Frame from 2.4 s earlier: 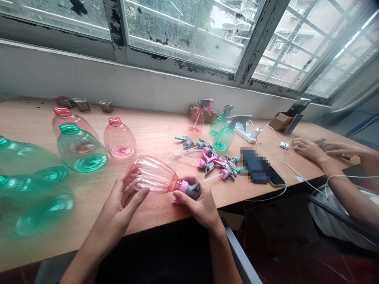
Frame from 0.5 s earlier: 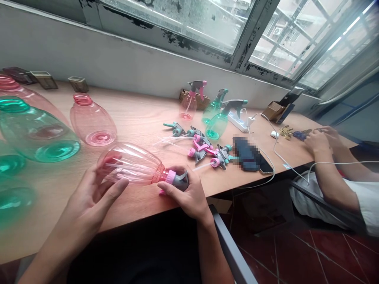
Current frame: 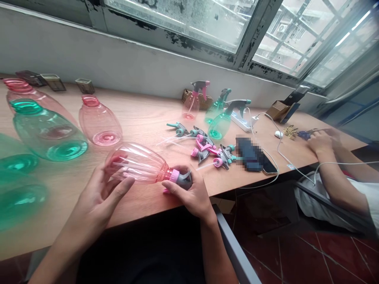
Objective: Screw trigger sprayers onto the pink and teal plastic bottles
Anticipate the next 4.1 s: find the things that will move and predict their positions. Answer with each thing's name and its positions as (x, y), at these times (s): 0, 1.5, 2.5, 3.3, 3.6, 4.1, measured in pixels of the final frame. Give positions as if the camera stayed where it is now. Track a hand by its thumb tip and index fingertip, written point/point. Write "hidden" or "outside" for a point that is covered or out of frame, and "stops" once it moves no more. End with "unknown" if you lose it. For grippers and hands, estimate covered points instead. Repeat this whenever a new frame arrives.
left hand: (135, 174)/(125, 155) (131, 183)/(118, 159) (133, 182)/(120, 157) (138, 185)/(120, 156) stops

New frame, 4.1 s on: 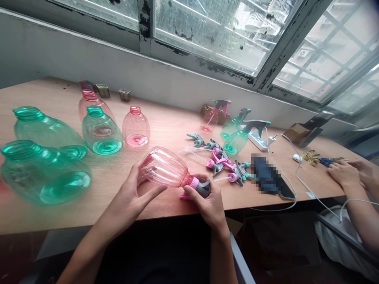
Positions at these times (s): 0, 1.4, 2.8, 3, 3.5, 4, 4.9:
left hand: (166, 182)/(153, 156) (169, 181)/(154, 154) (174, 182)/(158, 154) (174, 183)/(158, 154) (174, 182)/(157, 153) (174, 183)/(158, 153) (174, 186)/(158, 155)

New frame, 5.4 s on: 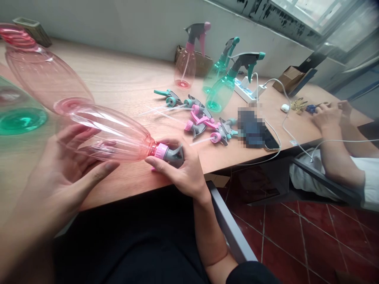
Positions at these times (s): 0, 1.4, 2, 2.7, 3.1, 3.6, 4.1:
translucent pink plastic bottle: (105, 133) (107, 143) (107, 143) (104, 144) (109, 140) (108, 142) (106, 147)
pink and grey trigger sprayer: (170, 156) (165, 160) (165, 161) (164, 162) (163, 164) stops
left hand: (119, 165)/(90, 124) (105, 164)/(83, 129) (70, 152)/(80, 128) (77, 160)/(76, 138) (81, 160)/(75, 126) (79, 155)/(78, 129) (80, 158)/(76, 134)
right hand: (145, 163)/(156, 147) (140, 166)/(150, 153) (139, 168)/(148, 157) (137, 168)/(150, 158) (137, 165)/(149, 157) (136, 165)/(149, 160) (138, 171)/(148, 163)

